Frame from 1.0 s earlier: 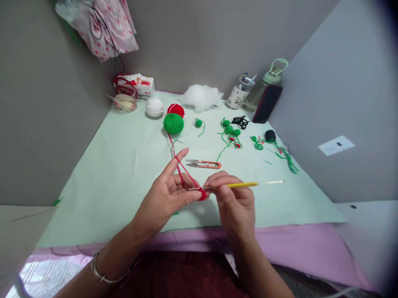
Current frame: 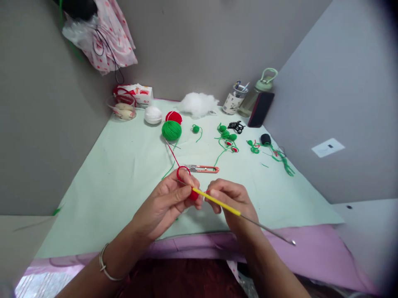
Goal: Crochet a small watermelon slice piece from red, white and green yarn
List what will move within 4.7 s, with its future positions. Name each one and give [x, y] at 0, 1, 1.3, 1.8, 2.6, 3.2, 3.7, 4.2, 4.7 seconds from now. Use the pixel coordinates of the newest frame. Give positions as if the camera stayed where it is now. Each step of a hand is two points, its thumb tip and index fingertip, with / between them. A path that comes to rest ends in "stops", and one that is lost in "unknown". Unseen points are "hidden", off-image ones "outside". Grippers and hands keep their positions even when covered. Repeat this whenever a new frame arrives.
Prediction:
yellow-handled crochet hook: [215, 201] [193, 175] [190, 190] [189, 179] stops
small red crochet piece: [194, 195] [188, 160] [185, 167] [183, 159] [184, 162] [183, 163] [185, 163] [186, 165] [186, 166]
left hand: [196, 184]/[190, 186] [193, 161]/[187, 162] [187, 179]/[185, 174] [187, 161]/[179, 158] [186, 164]/[185, 162] [188, 159]/[188, 166] [188, 164]/[184, 164] [182, 163]/[184, 165] [183, 161]/[183, 166]
right hand: [208, 189]/[207, 200] [194, 148]/[199, 161] [186, 167]/[195, 177] [193, 155]/[188, 158] [188, 160]/[187, 163] [190, 164]/[183, 166] [188, 163]/[185, 166] [188, 162]/[186, 165] [188, 164]/[183, 167]

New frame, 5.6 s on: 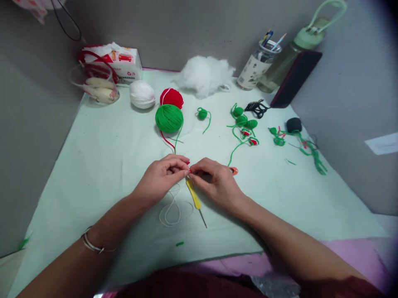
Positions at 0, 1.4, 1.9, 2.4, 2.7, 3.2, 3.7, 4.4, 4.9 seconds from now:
small red crochet piece: [188, 173] [187, 166] [180, 168] [176, 165] [178, 162] [181, 161] stops
orange thread snips: [229, 171] [229, 171] [229, 171] [229, 171] [212, 168] [206, 161] [208, 153] [222, 146] [225, 142]
left hand: [189, 171]/[189, 175] [182, 171]/[183, 171] [181, 174]/[184, 168] [181, 171]/[182, 169] [184, 164]/[179, 159] [184, 160]/[177, 156] [187, 162]/[181, 159] [89, 74]/[88, 72] [108, 60]/[103, 50]
right hand: [191, 174]/[189, 176] [190, 170]/[191, 177] [194, 169]/[194, 176] [216, 151]/[212, 156] [219, 171]/[213, 168] [204, 165]/[198, 161] [206, 157]/[201, 156] [214, 161]/[205, 156] [215, 166]/[204, 163]

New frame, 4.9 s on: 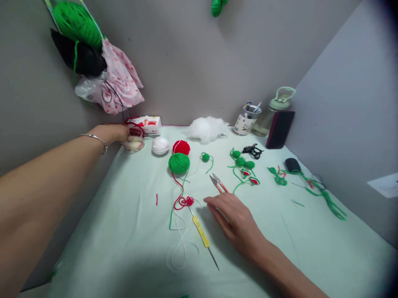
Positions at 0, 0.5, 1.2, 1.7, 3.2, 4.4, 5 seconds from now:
yellow-handled crochet hook: [201, 231] [201, 231] [201, 231] [193, 229] outside [285, 275] [260, 281]
small red crochet piece: [189, 201] [189, 201] [189, 201] [189, 201] [188, 233] [251, 239] [236, 252]
orange thread snips: [220, 185] [219, 186] [222, 195] [222, 204] stops
left hand: [143, 128]/[141, 122] [137, 131]/[134, 126] unknown
right hand: [215, 206]/[205, 203] [217, 203]/[208, 201] [221, 198]/[213, 196] [201, 239]/[201, 248] [225, 277]/[211, 285] [257, 261]/[260, 245] [241, 273]/[242, 257]

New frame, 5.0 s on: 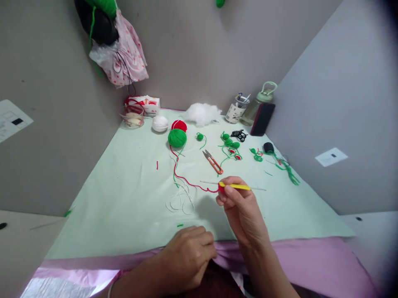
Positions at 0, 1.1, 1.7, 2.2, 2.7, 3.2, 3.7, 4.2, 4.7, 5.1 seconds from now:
yellow-handled crochet hook: [236, 186] [230, 211] [230, 205] [225, 191] [229, 188] [236, 196] [308, 181] [314, 184] [293, 183] [280, 181]
small red crochet piece: [221, 188] [208, 192] [205, 193] [203, 191] [205, 192] [209, 196] [312, 183] [322, 186] [287, 195] [274, 194]
white yarn strand: [180, 200] [180, 200] [180, 200] [180, 200] [180, 200] [180, 200] [180, 200] [178, 195] [180, 194] [138, 141]
left hand: [209, 252]/[213, 264] [217, 196]/[211, 171] [205, 192]/[194, 165] [202, 185]/[202, 173] [206, 184]/[201, 168] [211, 193]/[199, 167] [151, 142]/[153, 138] [175, 183]/[176, 188] [174, 179]/[176, 185] [125, 117]/[126, 131]
right hand: [225, 185]/[226, 183] [212, 201]/[211, 193] [205, 195]/[208, 195] [206, 189]/[209, 187] [215, 187]/[210, 183] [214, 190]/[212, 190] [308, 179]/[316, 178] [326, 181]/[338, 180] [286, 184]/[287, 183] [276, 186]/[274, 184]

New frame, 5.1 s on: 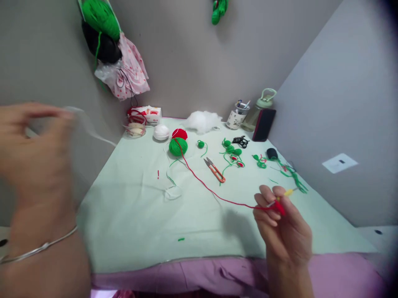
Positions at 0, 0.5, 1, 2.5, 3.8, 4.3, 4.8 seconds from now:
yellow-handled crochet hook: [285, 195] [218, 206] [216, 205] [234, 268] [238, 220] [242, 207] [246, 211]
small red crochet piece: [280, 208] [212, 228] [208, 228] [213, 227] [202, 215] [196, 214] [195, 210]
white yarn strand: [134, 161] [159, 189] [176, 204] [161, 203] [158, 200] stops
left hand: [126, 132]/[127, 145] [185, 198]/[181, 201] [169, 195]/[169, 202] [211, 222]/[211, 199] [205, 206]/[207, 190] [200, 206]/[202, 193] [200, 205]/[203, 196]
right hand: [280, 200]/[279, 197] [205, 212]/[203, 208] [200, 211]/[201, 216] [213, 231]/[208, 226] [214, 214]/[210, 214] [230, 204]/[220, 206] [226, 207]/[218, 203]

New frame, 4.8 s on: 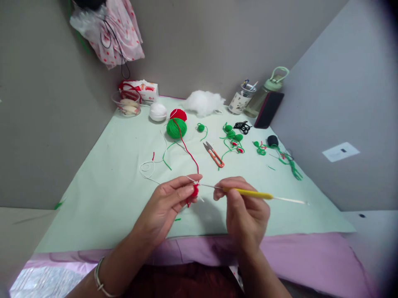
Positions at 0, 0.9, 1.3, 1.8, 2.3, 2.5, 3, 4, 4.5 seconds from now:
yellow-handled crochet hook: [250, 194] [235, 180] [247, 187] [250, 217] [245, 206] [244, 208] [239, 216] [250, 188] [253, 189]
small red crochet piece: [193, 192] [199, 194] [198, 193] [196, 190] [194, 190] [194, 190] [200, 194] [209, 199] [207, 197]
left hand: [200, 187]/[202, 178] [201, 190]/[203, 177] [200, 191]/[202, 177] [201, 190]/[200, 174] [197, 188]/[195, 169] [196, 189]/[194, 170] [202, 193]/[200, 174] [201, 188]/[205, 169] [210, 195]/[216, 177]
right hand: [227, 189]/[220, 185] [225, 179]/[217, 184] [231, 185]/[220, 187] [221, 203]/[211, 201] [219, 198]/[209, 197] [217, 198]/[207, 197] [212, 197]/[205, 194] [230, 189]/[222, 192] [231, 191]/[221, 194]

